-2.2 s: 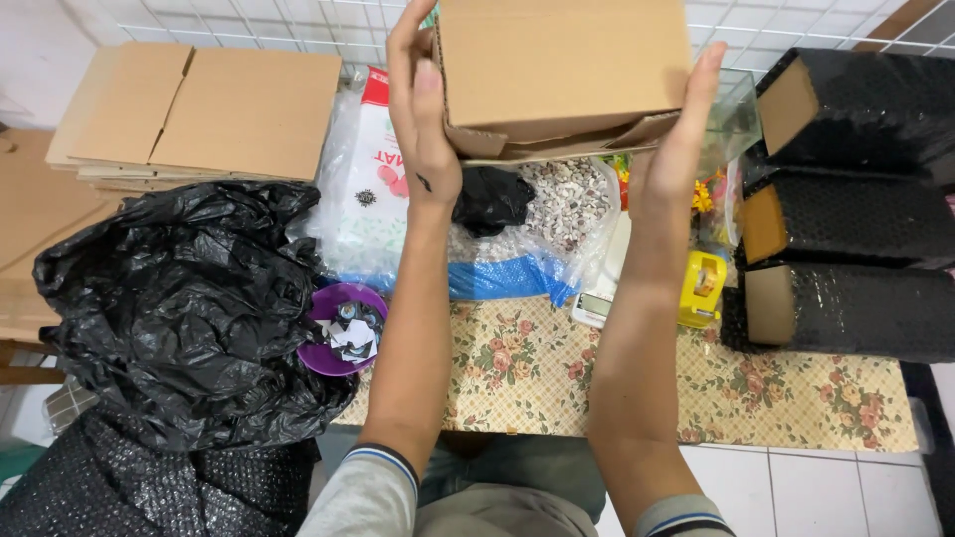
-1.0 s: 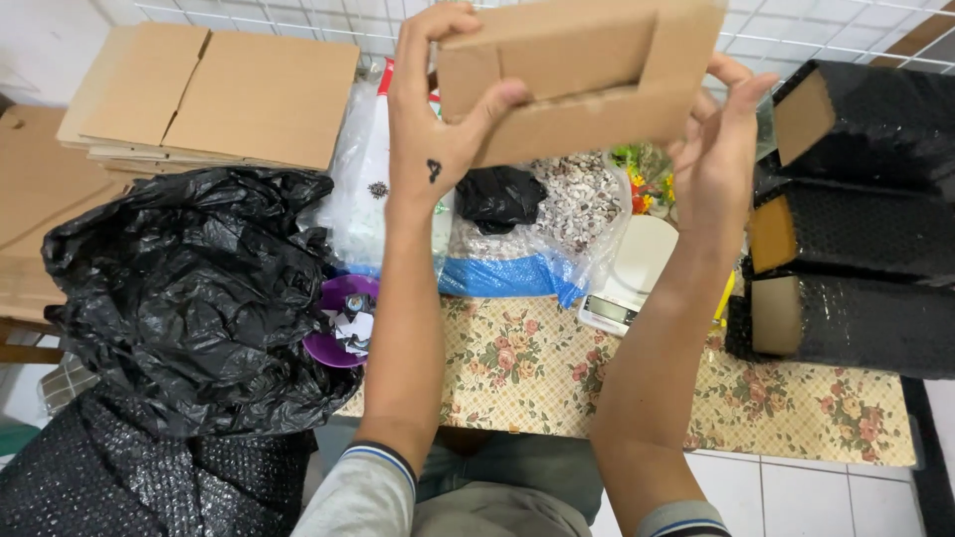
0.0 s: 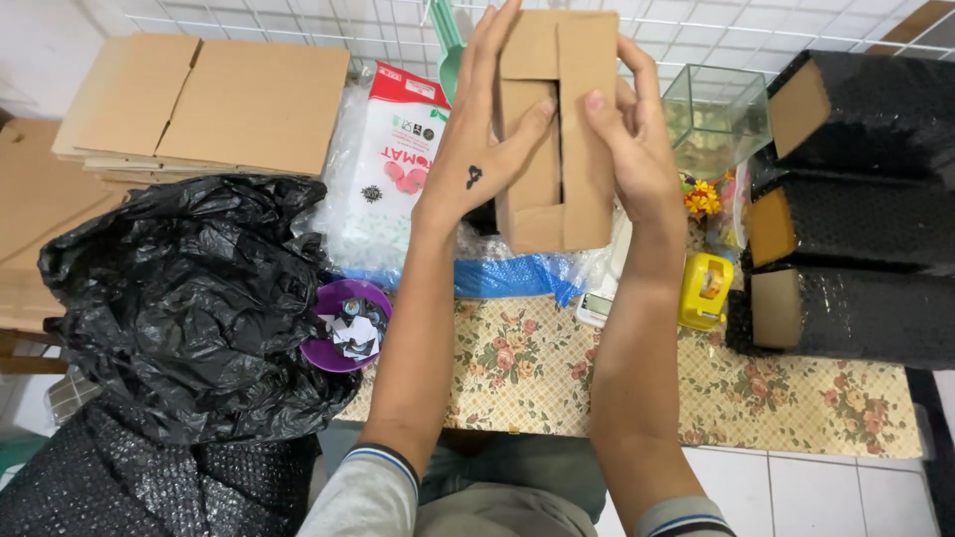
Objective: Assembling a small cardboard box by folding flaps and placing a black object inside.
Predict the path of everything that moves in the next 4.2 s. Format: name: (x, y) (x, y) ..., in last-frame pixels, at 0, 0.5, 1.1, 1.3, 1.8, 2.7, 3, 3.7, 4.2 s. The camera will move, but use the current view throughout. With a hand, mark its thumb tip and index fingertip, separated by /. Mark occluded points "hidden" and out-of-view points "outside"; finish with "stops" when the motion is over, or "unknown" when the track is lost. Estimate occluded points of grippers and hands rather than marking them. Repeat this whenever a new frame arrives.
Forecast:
small brown cardboard box: (557, 131) (540, 151) (511, 151) (508, 152) (508, 140) (537, 151) (539, 154) stops
left hand: (546, 102)/(513, 2) (518, 103)/(520, 47) (484, 101)/(477, 54) (495, 84)/(473, 43) (455, 47)/(453, 48) (535, 133)/(499, 31) (548, 126)/(506, 22) (558, 110)/(536, 22) (558, 91)/(538, 33)
right hand: (588, 93)/(609, 40) (544, 115)/(559, 53) (501, 120)/(507, 84) (511, 109)/(511, 76) (533, 109)/(533, 82) (553, 112)/(569, 46) (553, 109)/(557, 88) (584, 79)/(574, 56) (564, 79)/(567, 60)

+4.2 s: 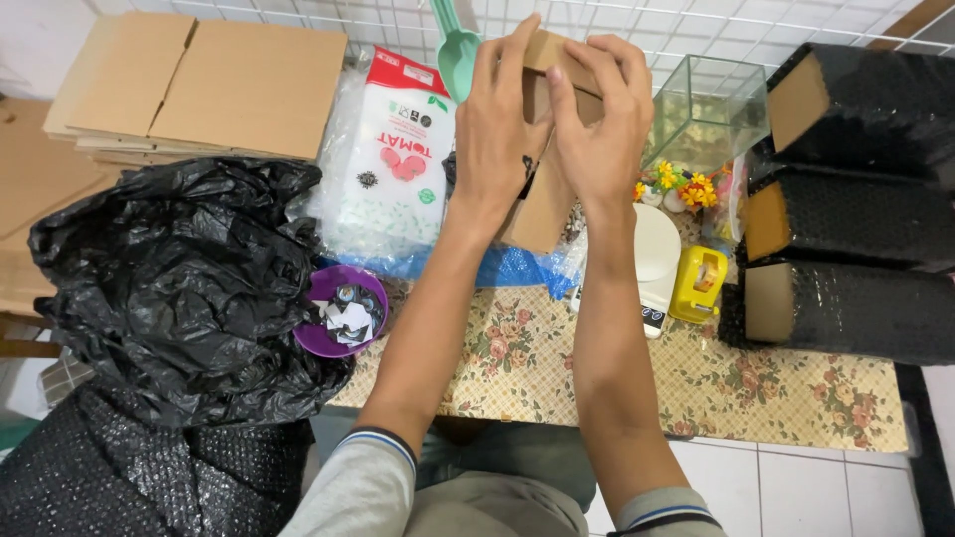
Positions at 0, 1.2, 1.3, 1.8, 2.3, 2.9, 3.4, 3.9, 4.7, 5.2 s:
small brown cardboard box: (543, 145) (562, 143) (565, 144) (558, 146) (557, 144) (539, 140) (538, 139) (535, 135) (540, 126) (522, 99)
left hand: (556, 79)/(537, 19) (544, 85)/(559, 75) (535, 99)/(566, 73) (527, 119)/(564, 77) (522, 83)/(549, 61) (511, 58)/(533, 44) (522, 75)/(494, 20) (508, 57)/(511, 35) (526, 67)/(516, 22) (510, 105)/(462, 26)
right hand: (561, 66)/(565, 47) (610, 58)/(584, 51) (609, 57)/(583, 52) (609, 55)/(582, 54) (598, 61)/(578, 51) (587, 81)/(564, 65) (578, 71)/(612, 28) (573, 71)/(578, 46) (593, 65)/(594, 18) (610, 59)/(528, 54)

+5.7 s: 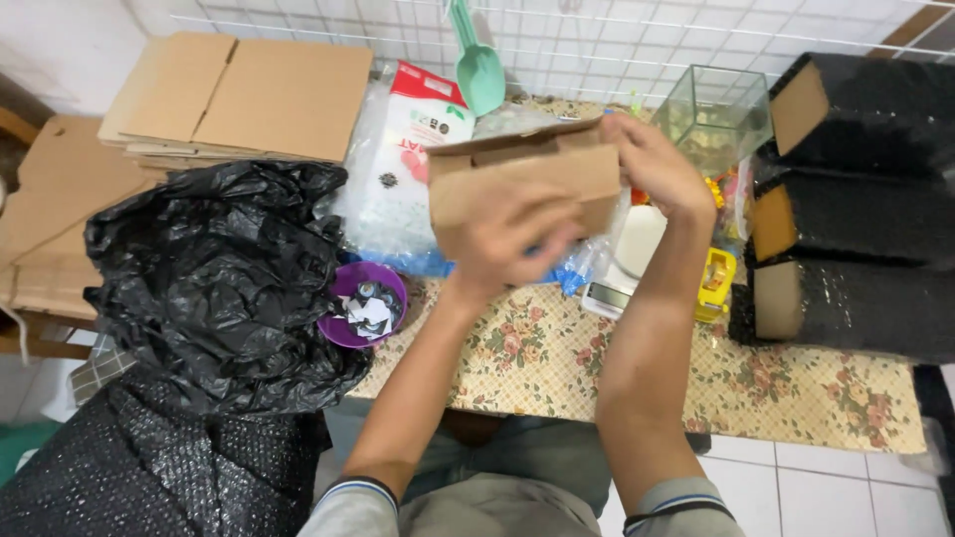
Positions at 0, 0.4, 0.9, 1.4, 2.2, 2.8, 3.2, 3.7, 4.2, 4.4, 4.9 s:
small brown cardboard box: (525, 182) (509, 208) (529, 211) (525, 200) (517, 187) (539, 187) (532, 176) (532, 181) (396, 112) (404, 116) (459, 127)
small black plastic-wrapped bundle: (485, 176) (485, 176) (485, 176) (485, 176) (485, 176) (485, 176) (485, 176) (485, 176) (485, 176) (481, 205) (491, 222)
left hand: (572, 226)/(577, 210) (456, 144)/(462, 136) (467, 220)/(486, 190) (495, 188)/(488, 149) (414, 169)/(409, 130) (501, 153)/(508, 139) (528, 267)/(519, 132) (455, 167)/(471, 156) (300, 146)/(295, 96) (311, 153)/(303, 106) (383, 139)/(379, 94)
right hand: (601, 122)/(585, 127) (598, 142)/(612, 135) (569, 180)/(563, 165) (570, 154)/(574, 150) (633, 179)/(686, 132) (647, 160)/(645, 155) (517, 261)/(561, 136) (683, 157)/(663, 152) (511, 179)/(512, 152) (497, 202)/(497, 139) (503, 231)/(502, 205)

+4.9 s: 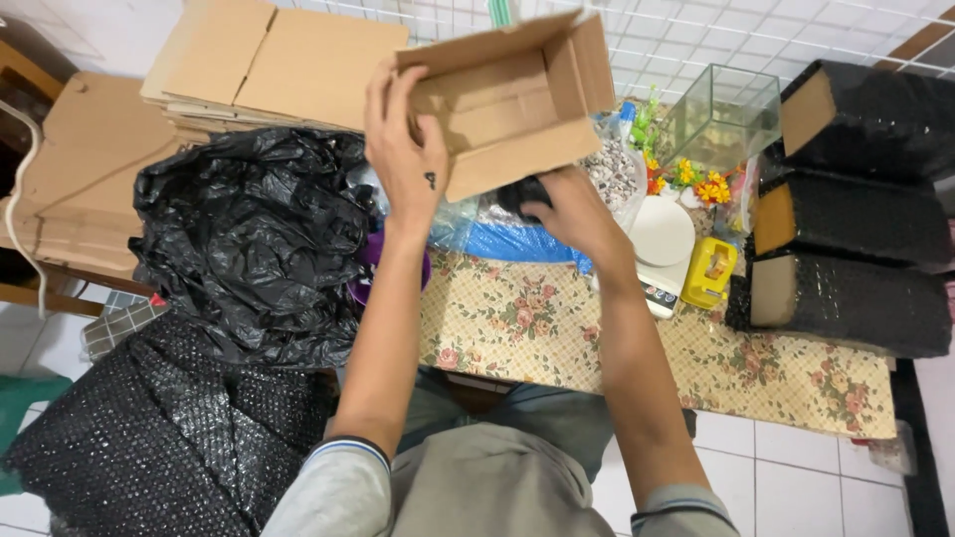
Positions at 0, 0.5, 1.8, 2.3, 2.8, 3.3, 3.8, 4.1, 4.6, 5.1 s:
small brown cardboard box: (500, 107) (582, 167) (578, 181) (575, 160) (572, 152) stops
small black plastic-wrapped bundle: (525, 197) (576, 147) (539, 181) (540, 174) (554, 173) stops
small black and blue sticker: hidden hidden hidden hidden hidden hidden hidden (408, 220) (557, 147) (586, 128)
left hand: (423, 115)/(425, 72) (507, 149)/(524, 114) (497, 160)/(521, 128) (501, 146)/(518, 118) (367, 151)/(389, 140) (339, 186)/(359, 170) (347, 183)/(368, 167) (360, 165)/(371, 143) (545, 139)/(537, 98) (580, 122)/(588, 91)
right hand: (525, 210)/(525, 186) (569, 144)/(562, 130) (544, 168)/(538, 160) (551, 150)/(552, 146) (405, 237)/(402, 238) (403, 259)/(414, 269) (405, 251)/(393, 255) (416, 208)/(414, 208) (593, 125)/(589, 114) (581, 171)/(581, 147)

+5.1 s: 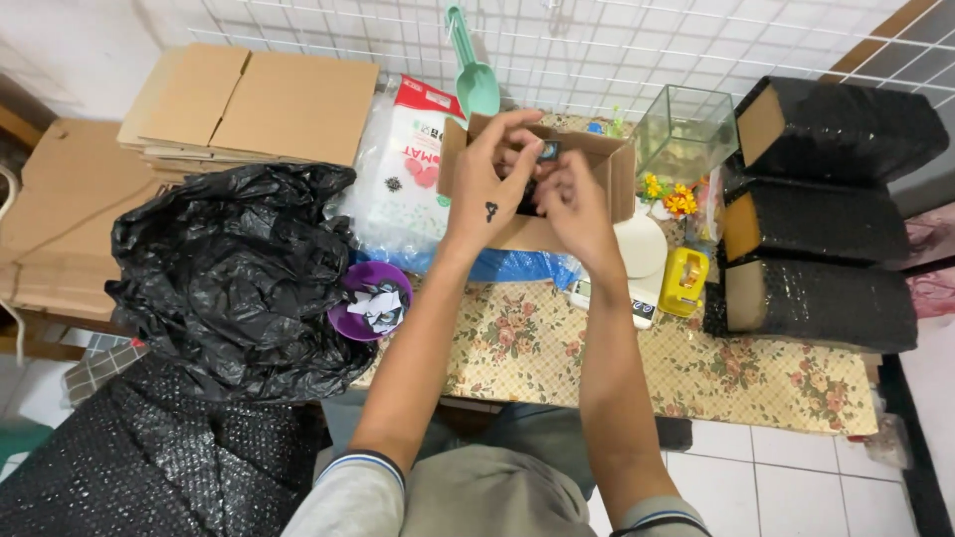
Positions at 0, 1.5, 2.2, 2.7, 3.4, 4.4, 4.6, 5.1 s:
small brown cardboard box: (540, 182) (540, 182) (540, 182) (540, 182) (540, 182) (540, 182) (547, 168) (541, 162)
small black and blue sticker: (548, 151) (545, 166) (543, 169) (541, 168) (541, 170) hidden hidden hidden
left hand: (539, 146)/(544, 117) (540, 173)/(535, 137) (535, 175)/(533, 136) (524, 167)/(524, 129) (527, 169)/(526, 129) (440, 156)/(431, 125) (459, 154)/(463, 127) (508, 203)/(505, 159)
right hand: (547, 191)/(546, 169) (554, 160)/(551, 156) (553, 166)/(550, 162) (557, 164)/(550, 162) (546, 169)/(556, 148) (648, 152)/(636, 147) (642, 159)/(626, 167) (654, 156)/(595, 166)

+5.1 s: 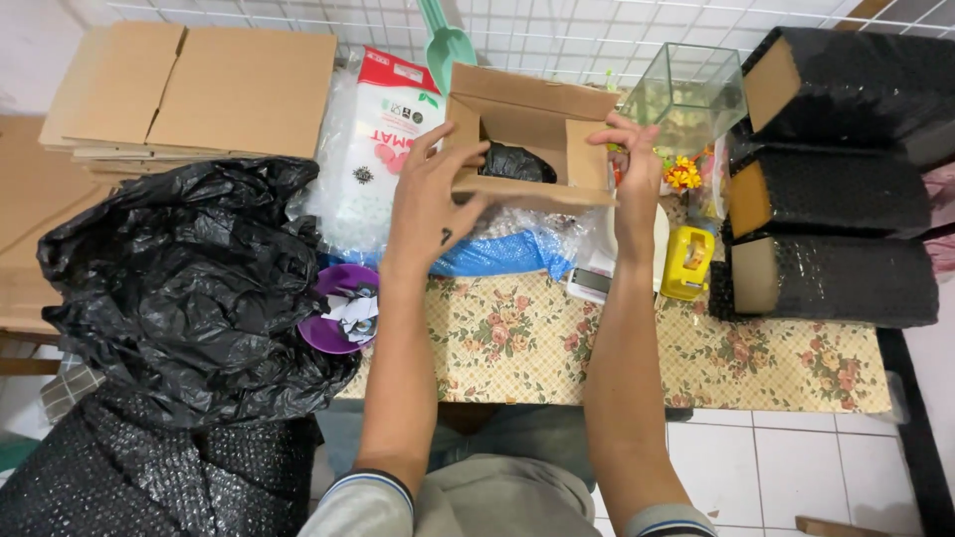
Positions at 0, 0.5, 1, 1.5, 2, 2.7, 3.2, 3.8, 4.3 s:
small brown cardboard box: (528, 142) (521, 142) (508, 150) (514, 156) stops
left hand: (493, 192)/(487, 142) (471, 149)/(465, 99) (554, 178)/(534, 138) (551, 180)/(558, 152) (668, 245)/(697, 220) (703, 259)/(707, 245) (730, 249)/(743, 230) (701, 268)/(715, 266) (705, 257)/(719, 251)
right hand: (658, 129)/(589, 143) (566, 151)/(613, 94) (581, 132)/(567, 135) (623, 135)/(607, 131) (711, 245)/(718, 237) (692, 270)/(697, 279) (719, 266)/(715, 268) (699, 285)/(723, 287) (698, 285)/(715, 283)

